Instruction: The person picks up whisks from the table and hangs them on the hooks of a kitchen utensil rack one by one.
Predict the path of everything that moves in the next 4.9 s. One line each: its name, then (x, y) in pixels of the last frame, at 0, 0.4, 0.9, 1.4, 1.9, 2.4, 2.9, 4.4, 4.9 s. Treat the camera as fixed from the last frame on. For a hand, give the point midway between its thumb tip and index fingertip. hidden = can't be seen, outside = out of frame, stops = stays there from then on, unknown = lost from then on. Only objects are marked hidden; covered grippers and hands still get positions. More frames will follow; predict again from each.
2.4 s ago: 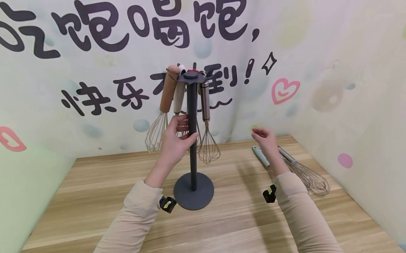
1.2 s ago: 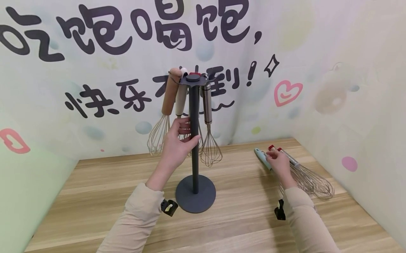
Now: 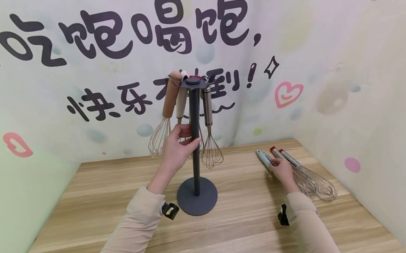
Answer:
whisk with light blue handle: (271, 168) (272, 168) (271, 169) (269, 170) (269, 168) (266, 164) (264, 159) (247, 131) (243, 126)
right hand: (270, 164) (269, 165) (267, 166) (267, 168) (267, 166) (263, 161) (260, 151) (245, 120) (240, 115)

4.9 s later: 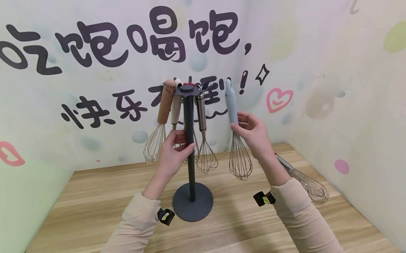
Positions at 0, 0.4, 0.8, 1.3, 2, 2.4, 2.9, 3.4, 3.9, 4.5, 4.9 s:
whisk with light blue handle: (235, 130) (233, 128) (231, 127) (233, 128) (231, 130) (226, 132) (215, 134) (212, 135) (208, 135) stops
right hand: (233, 120) (230, 117) (227, 117) (227, 119) (225, 121) (221, 124) (212, 127) (210, 129) (208, 132) (216, 133) (232, 134)

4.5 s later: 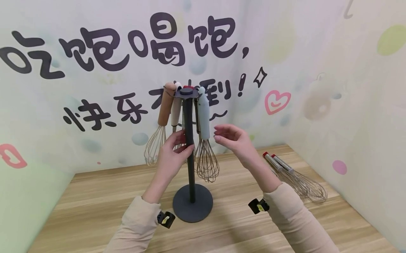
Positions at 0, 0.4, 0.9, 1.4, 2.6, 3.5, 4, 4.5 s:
right hand: (215, 134) (231, 135) (249, 143) (260, 152) (272, 170) (270, 172) (267, 173) (266, 174)

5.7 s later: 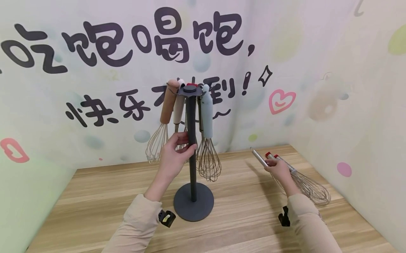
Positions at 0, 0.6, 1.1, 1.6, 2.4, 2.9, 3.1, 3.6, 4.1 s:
small all-steel whisk: (268, 168) (265, 162) (259, 159) (252, 153) (246, 144) (243, 139) (241, 136) (236, 133) (235, 129)
right hand: (264, 164) (260, 156) (254, 152) (248, 147) (242, 136) (239, 130) (237, 128) (232, 126) (232, 124)

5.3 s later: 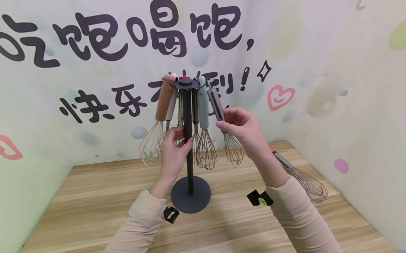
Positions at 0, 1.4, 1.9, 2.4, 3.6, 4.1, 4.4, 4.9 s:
small all-steel whisk: (223, 124) (211, 125) (206, 126) stops
right hand: (219, 120) (208, 124) (204, 125) (203, 126) (204, 129) stops

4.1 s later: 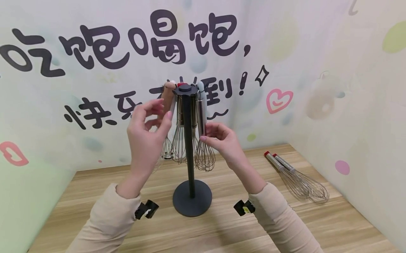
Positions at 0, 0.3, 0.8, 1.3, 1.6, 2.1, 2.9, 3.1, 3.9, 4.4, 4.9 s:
left hand: (166, 108) (162, 96) (165, 90) (166, 88) (169, 87) (171, 86) (171, 87) (172, 88) (175, 90) (177, 90) (178, 90)
right hand: (203, 133) (202, 134) (205, 134) (223, 129) (237, 130) (250, 134) (265, 142) (269, 144) (273, 157) (276, 163) (278, 167)

